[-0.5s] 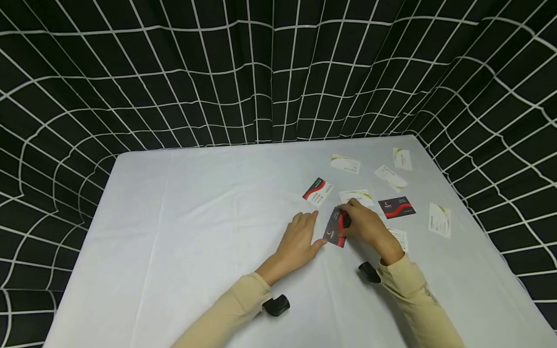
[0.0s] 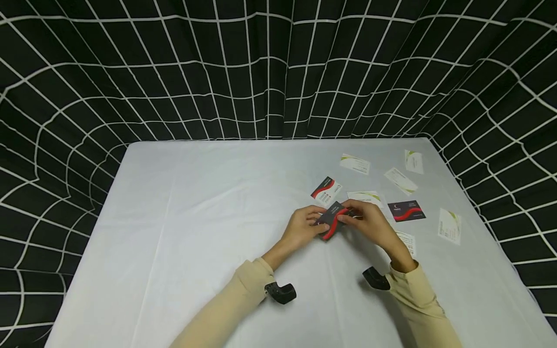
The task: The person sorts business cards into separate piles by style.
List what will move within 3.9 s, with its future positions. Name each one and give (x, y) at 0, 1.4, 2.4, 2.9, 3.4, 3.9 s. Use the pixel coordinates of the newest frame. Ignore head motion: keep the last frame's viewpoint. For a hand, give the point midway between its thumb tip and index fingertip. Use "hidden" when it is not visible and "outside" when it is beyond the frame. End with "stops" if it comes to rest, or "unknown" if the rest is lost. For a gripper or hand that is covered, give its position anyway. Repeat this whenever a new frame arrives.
dark business card with red wave: (332, 220) (246, 216) (246, 217) (246, 217) hidden hidden
white, red and black business card: (326, 190) (326, 190) (322, 195) (312, 196) (254, 211) (245, 215)
left hand: (333, 218) (238, 210) (319, 199) (312, 202) (248, 217) (237, 222)
right hand: (343, 215) (268, 221) (334, 192) (328, 189) (277, 210) (267, 214)

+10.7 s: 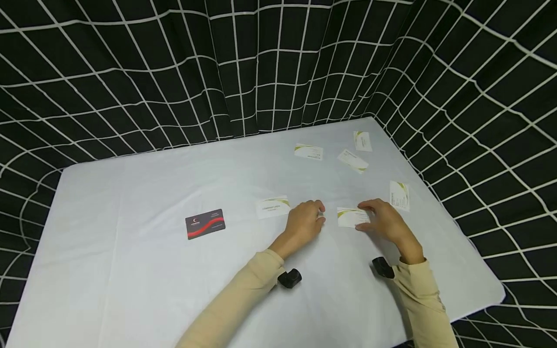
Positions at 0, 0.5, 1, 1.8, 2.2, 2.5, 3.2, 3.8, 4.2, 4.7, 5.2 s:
white business card with gold swoosh: (352, 217) (358, 217) (311, 206) (268, 205) (275, 205) (275, 205) (275, 205) (275, 205) hidden hidden hidden
white business card with gold swoosh: (352, 160) (352, 160) (352, 160) (352, 160) (352, 160) (350, 160) (350, 171) (312, 195) (277, 201) (274, 206) (277, 206)
left hand: (330, 215) (354, 217) (307, 202) (268, 202) (273, 195) (294, 197) (336, 186) (314, 192) (274, 197) (270, 202) (272, 198)
right hand: (361, 216) (364, 217) (327, 206) (293, 208) (316, 187) (362, 163) (364, 173) (324, 192) (295, 202) (293, 207) (303, 182)

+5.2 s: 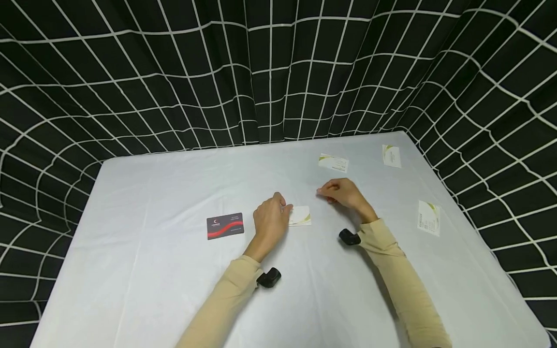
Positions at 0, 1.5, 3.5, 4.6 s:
white business card with gold swoosh: (333, 162) (295, 211) (294, 216) hidden
white business card with gold swoosh: (429, 217) (429, 217) (410, 231) (295, 212)
left hand: (294, 207) (293, 203) (380, 234) (290, 206)
right hand: (327, 193) (313, 210) (413, 221) (316, 218)

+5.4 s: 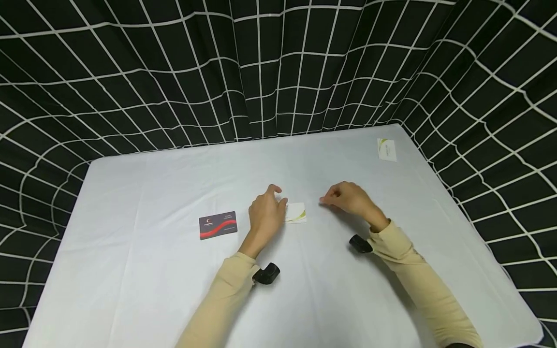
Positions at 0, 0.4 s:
left hand: (291, 198) (336, 213)

